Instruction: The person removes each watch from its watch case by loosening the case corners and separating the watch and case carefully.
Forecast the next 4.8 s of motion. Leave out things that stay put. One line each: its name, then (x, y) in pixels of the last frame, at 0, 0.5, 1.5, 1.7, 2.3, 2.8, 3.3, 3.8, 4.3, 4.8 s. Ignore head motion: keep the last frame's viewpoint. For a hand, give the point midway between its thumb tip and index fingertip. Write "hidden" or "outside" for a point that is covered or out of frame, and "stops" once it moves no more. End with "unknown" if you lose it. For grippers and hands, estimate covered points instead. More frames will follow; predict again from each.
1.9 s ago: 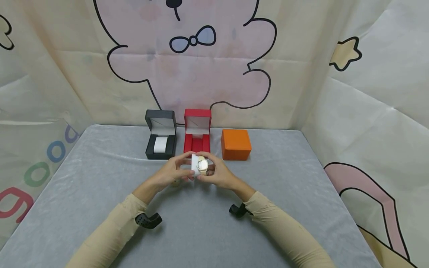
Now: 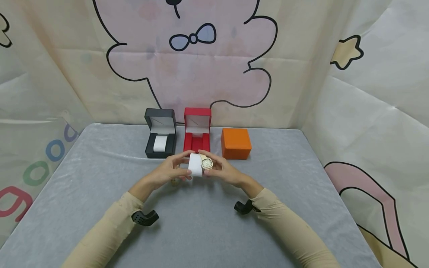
cream wristwatch: (207, 163) (209, 159) (212, 161) (212, 160) (211, 161) (210, 163) (212, 165) (213, 168) (214, 171) (212, 174)
white watch cushion: (195, 165) (193, 162) (193, 161) (193, 161) (192, 162) (192, 161) (191, 155) (193, 150) (194, 148) (193, 144)
left hand: (195, 162) (193, 160) (192, 160) (192, 160) (192, 160) (191, 160) (190, 153) (193, 147) (193, 145) (192, 142)
right hand: (203, 162) (206, 159) (211, 157) (211, 156) (213, 155) (212, 158) (212, 160) (213, 163) (214, 167) (213, 170)

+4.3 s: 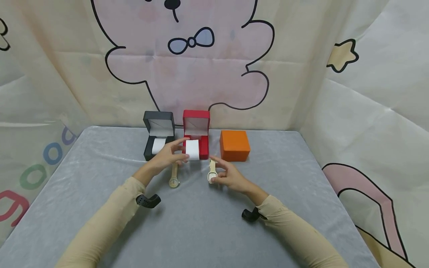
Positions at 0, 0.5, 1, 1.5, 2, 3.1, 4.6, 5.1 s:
white watch cushion: (192, 150) (191, 147) (191, 145) (194, 143) stops
left hand: (191, 147) (191, 144) (190, 142) (194, 140) stops

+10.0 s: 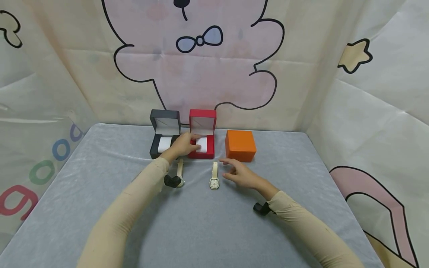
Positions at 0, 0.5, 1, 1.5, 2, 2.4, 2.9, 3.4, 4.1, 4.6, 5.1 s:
left hand: (203, 142) (203, 140) (208, 139) (216, 140) (222, 140) (228, 140) (234, 141) (238, 140) (241, 142) stops
right hand: (224, 169) (228, 168) (234, 168) (243, 166) (250, 163) (257, 158) (262, 154) (258, 152) (255, 151) (252, 152) (252, 150)

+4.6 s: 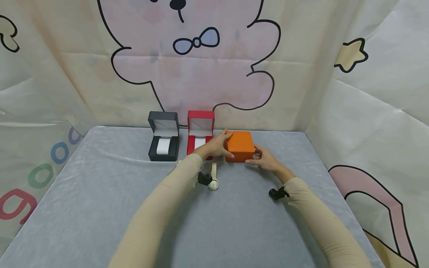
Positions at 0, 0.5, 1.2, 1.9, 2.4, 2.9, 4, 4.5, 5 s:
left hand: (237, 144) (238, 144) (237, 142) (237, 140) (238, 138) (239, 137) (238, 132) (238, 129) (237, 124)

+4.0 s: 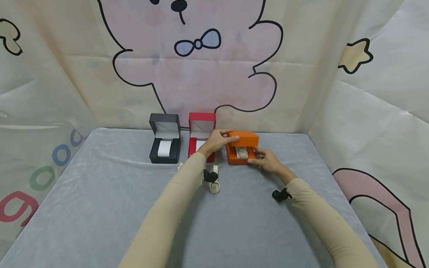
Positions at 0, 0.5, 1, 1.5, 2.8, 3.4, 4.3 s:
left hand: (240, 133) (239, 131) (238, 126) (231, 121) (233, 133) (241, 141) (243, 149)

